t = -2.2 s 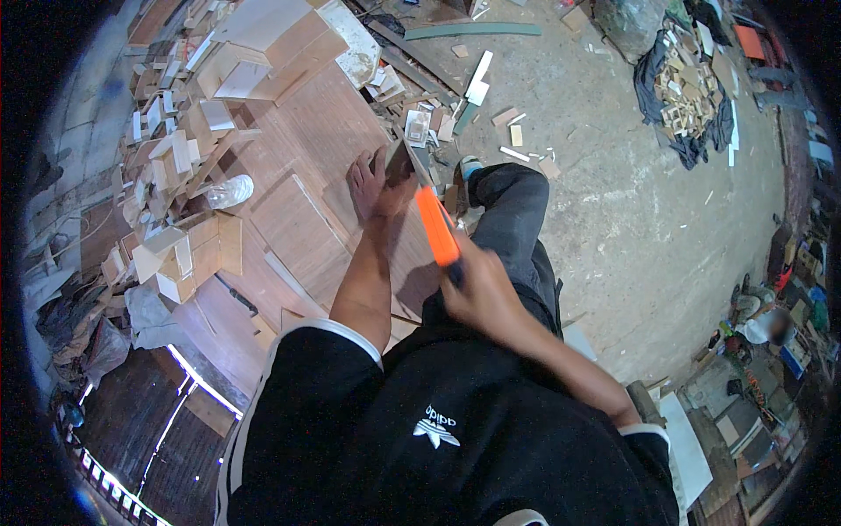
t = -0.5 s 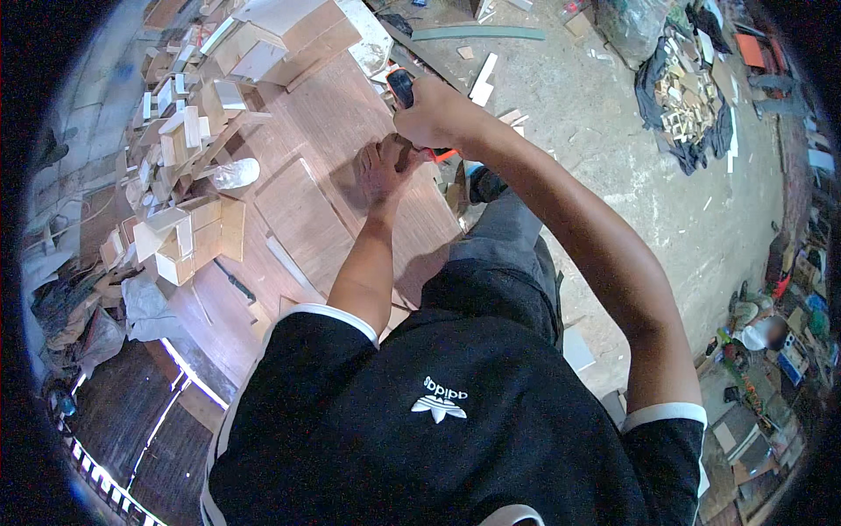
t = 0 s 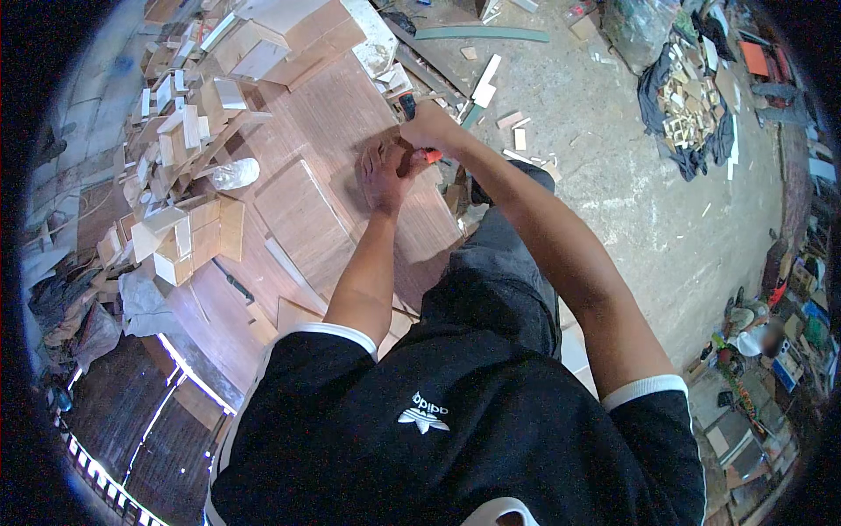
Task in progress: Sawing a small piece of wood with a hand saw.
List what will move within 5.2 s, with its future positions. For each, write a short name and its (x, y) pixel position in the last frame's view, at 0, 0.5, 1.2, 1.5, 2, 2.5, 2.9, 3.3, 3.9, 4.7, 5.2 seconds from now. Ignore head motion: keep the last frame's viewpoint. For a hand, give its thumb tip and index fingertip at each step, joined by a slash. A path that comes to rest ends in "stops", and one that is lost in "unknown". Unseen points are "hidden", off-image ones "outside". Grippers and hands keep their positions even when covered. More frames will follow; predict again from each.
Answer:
hand saw with orange and black handle: (428, 154) (418, 125) (415, 132) (428, 146) (444, 238) (451, 236) (452, 219) (417, 169) (448, 234) (432, 171) (427, 166)
right hand: (401, 131)/(409, 134) (412, 134)/(422, 135) (412, 163)/(418, 148) (433, 180)/(433, 169) (453, 325)/(462, 281) (460, 322)/(473, 283) (464, 311)/(465, 274) (427, 218)/(428, 191) (461, 323)/(458, 277) (441, 233)/(439, 206) (437, 226)/(434, 199)

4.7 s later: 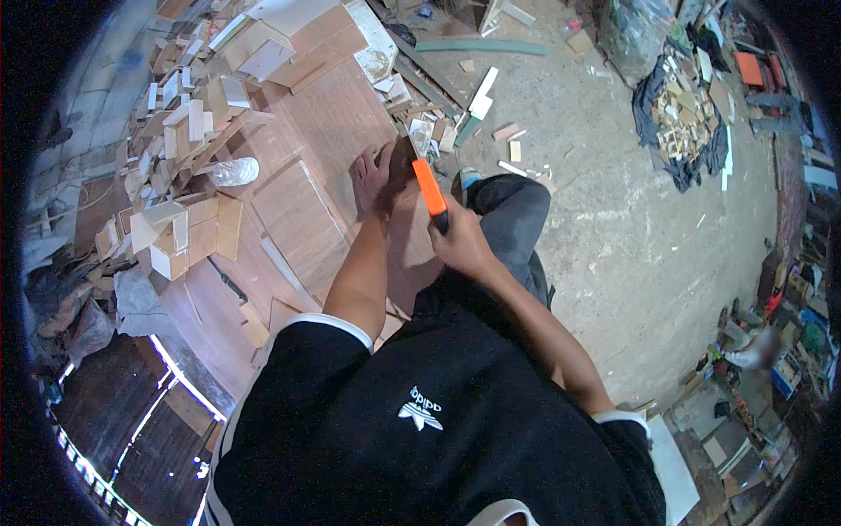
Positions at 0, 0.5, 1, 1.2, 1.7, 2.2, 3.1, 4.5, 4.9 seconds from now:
hand saw with orange and black handle: (424, 175) (420, 170) (424, 172) (426, 206) (420, 197) (418, 196) (422, 161) (407, 164) (410, 148)
right hand: (432, 236)/(431, 209) (428, 229)/(426, 202) (431, 227)/(428, 202) (437, 267)/(432, 239) (430, 257)/(431, 237) (432, 257)/(429, 228) (434, 196)/(437, 172) (409, 206)/(410, 194) (413, 179)/(412, 172)

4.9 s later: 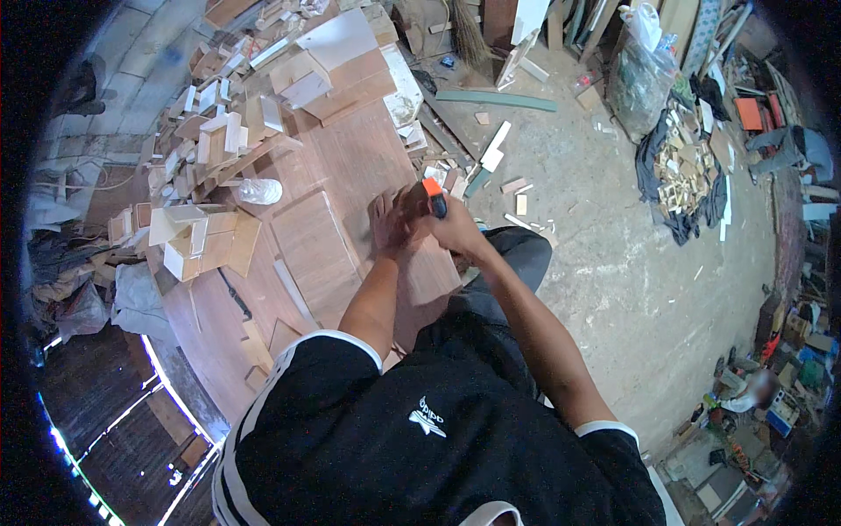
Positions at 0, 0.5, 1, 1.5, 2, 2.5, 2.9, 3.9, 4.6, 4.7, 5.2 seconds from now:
hand saw with orange and black handle: (431, 188) (425, 185) (431, 187) (431, 202) (441, 261) (432, 230) (446, 230) (419, 181) (421, 204) (424, 210) (428, 224)
left hand: (422, 217)/(410, 186) (427, 209)/(415, 187) (419, 209)/(409, 193) (425, 220)/(414, 186) (415, 215)/(404, 185) (419, 207)/(409, 185) (418, 214)/(407, 185) (419, 210)/(410, 190) (413, 214)/(404, 185) (413, 213)/(404, 185) (396, 209)/(402, 187)
right hand: (430, 218)/(430, 212) (417, 191)/(420, 195) (406, 166)/(413, 170) (429, 240)/(430, 221) (438, 337)/(452, 305) (437, 280)/(437, 255) (454, 279)/(451, 260) (420, 187)/(427, 188) (414, 243)/(423, 220) (421, 257)/(428, 234) (428, 286)/(434, 268)

